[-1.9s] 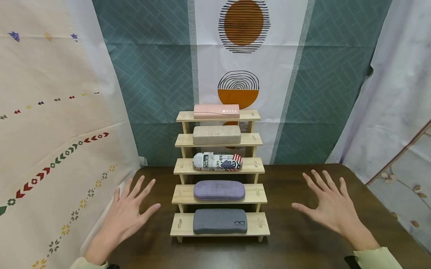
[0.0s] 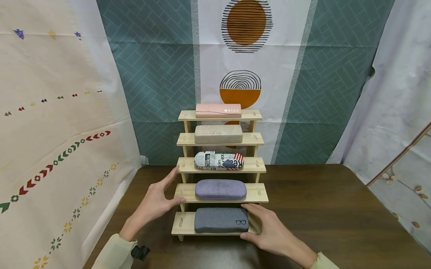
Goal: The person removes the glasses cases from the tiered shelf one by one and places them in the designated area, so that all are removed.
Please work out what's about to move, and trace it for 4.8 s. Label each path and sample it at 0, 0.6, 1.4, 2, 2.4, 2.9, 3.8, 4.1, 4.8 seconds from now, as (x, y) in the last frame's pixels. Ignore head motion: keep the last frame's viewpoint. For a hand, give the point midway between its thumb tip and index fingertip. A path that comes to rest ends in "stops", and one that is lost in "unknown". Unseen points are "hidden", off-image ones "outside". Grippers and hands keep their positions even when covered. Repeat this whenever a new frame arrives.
gray glasses case: (222, 220) (222, 220) (222, 220) (223, 221) (223, 221) (224, 221) (230, 224) (237, 225) (261, 215)
right hand: (239, 219) (235, 219) (231, 219) (231, 220) (231, 220) (231, 220) (236, 223) (245, 223) (271, 213)

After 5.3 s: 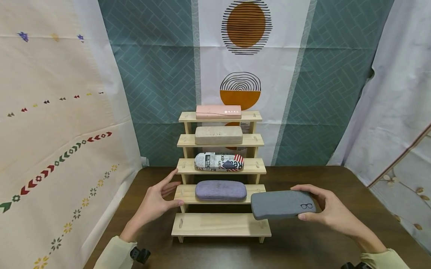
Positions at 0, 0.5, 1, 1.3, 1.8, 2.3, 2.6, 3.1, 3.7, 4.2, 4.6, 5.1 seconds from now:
gray glasses case: (283, 205) (303, 192) (306, 186) (305, 184) (303, 182) (299, 181) (297, 181) stops
right hand: (293, 201) (314, 190) (315, 184) (314, 182) (311, 181) (308, 179) (304, 179) (301, 179) (301, 181) (304, 181) stops

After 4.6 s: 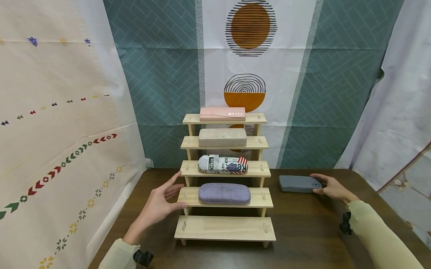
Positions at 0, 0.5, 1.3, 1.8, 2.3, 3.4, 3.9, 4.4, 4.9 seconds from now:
right hand: (310, 184) (310, 183) (307, 185) (284, 198) (263, 198) (235, 194) stops

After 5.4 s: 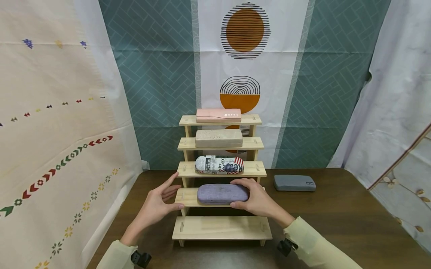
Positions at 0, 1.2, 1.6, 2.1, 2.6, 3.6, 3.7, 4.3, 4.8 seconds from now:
purple glasses case: (223, 194) (222, 195) (222, 195) (226, 196) (231, 198) (255, 198) (258, 198) (279, 196) (291, 195)
right hand: (228, 195) (227, 194) (228, 194) (231, 195) (237, 197) (262, 197) (266, 197) (287, 196) (300, 195)

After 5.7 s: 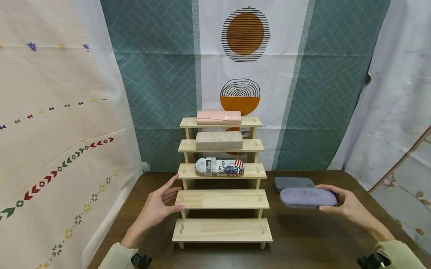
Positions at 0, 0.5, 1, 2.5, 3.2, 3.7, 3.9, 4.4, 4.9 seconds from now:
right hand: (317, 197) (316, 198) (313, 198) (307, 198) (310, 200) stops

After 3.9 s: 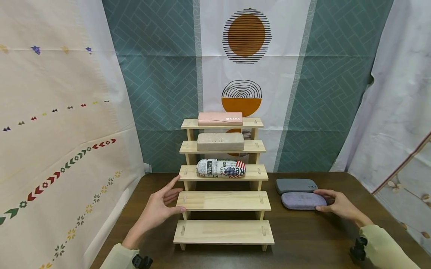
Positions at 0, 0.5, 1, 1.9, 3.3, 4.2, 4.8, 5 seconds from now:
right hand: (314, 201) (314, 200) (314, 200) (295, 194) (237, 169) (227, 168) (230, 168) (231, 168)

